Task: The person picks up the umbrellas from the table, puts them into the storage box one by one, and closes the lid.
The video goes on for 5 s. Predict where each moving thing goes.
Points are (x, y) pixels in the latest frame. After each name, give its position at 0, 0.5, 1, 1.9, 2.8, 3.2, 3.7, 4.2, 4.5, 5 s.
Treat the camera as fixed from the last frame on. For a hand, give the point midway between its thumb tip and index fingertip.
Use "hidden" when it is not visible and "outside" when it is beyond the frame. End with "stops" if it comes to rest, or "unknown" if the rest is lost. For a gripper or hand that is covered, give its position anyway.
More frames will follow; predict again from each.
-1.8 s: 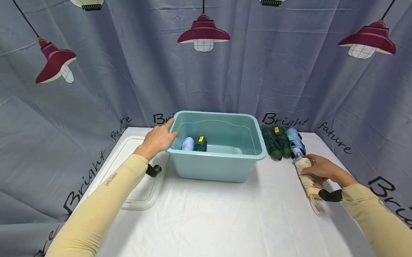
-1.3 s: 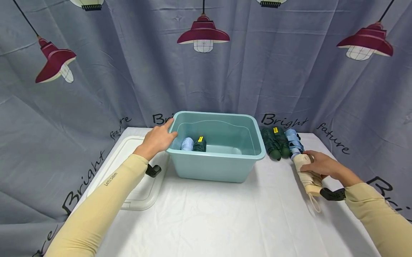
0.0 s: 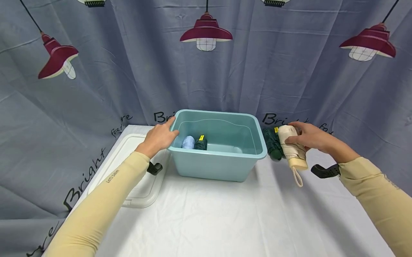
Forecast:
cream folded umbrella: (293, 147) (282, 137) (267, 127) (238, 126) (225, 135) (220, 143) (215, 147) stops
right hand: (291, 132) (281, 122) (266, 112) (237, 116) (223, 131) (219, 138) (216, 145) (215, 148) (218, 149) (216, 144)

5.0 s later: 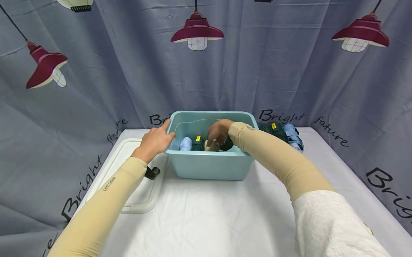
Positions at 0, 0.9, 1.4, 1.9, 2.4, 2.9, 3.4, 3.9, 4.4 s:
right hand: (213, 144) (213, 134) (216, 129) (235, 122) (255, 115) (272, 114) (283, 117) (289, 119) (294, 125)

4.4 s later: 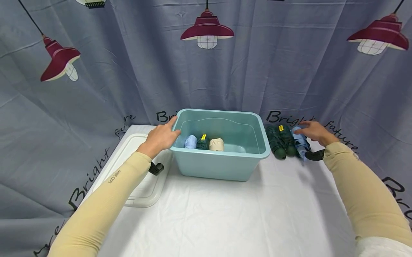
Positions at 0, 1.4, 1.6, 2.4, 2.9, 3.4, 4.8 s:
light blue folded umbrella with black trim: (301, 142) (300, 142) (300, 142) (302, 140) (301, 138) (300, 133) (262, 126)
right hand: (303, 127) (308, 136) (308, 137) (311, 131) (310, 127) (305, 120) (273, 111)

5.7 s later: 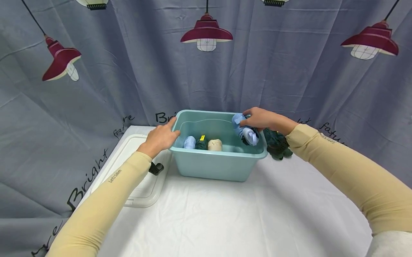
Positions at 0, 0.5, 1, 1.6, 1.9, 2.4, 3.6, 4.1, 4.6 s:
light blue folded umbrella with black trim: (245, 129) (237, 135) (233, 140) (229, 146) (228, 147) (225, 145) (229, 146) stops
right hand: (246, 120) (236, 130) (233, 137) (231, 144) (231, 147) (232, 149) (229, 136) (236, 128) (251, 118)

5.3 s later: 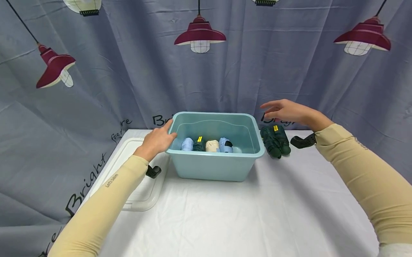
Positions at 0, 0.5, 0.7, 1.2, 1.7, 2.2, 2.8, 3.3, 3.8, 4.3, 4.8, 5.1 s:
right hand: (267, 112) (278, 114) (280, 116) (284, 119) (287, 124) (288, 129) (288, 134) (288, 135) (289, 137) stops

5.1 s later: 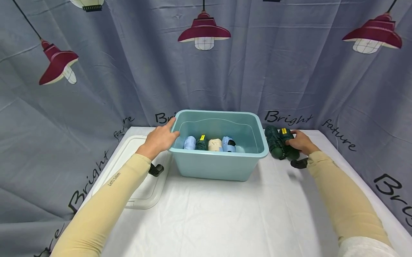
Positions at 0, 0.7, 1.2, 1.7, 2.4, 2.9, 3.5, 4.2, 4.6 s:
dark green folded umbrella with yellow tag: (289, 143) (294, 142) (296, 139) (293, 134) (287, 128) (276, 124) (259, 125) (246, 133) (243, 137)
right hand: (295, 137) (301, 137) (303, 134) (300, 127) (291, 119) (279, 115) (260, 118) (244, 127) (241, 135)

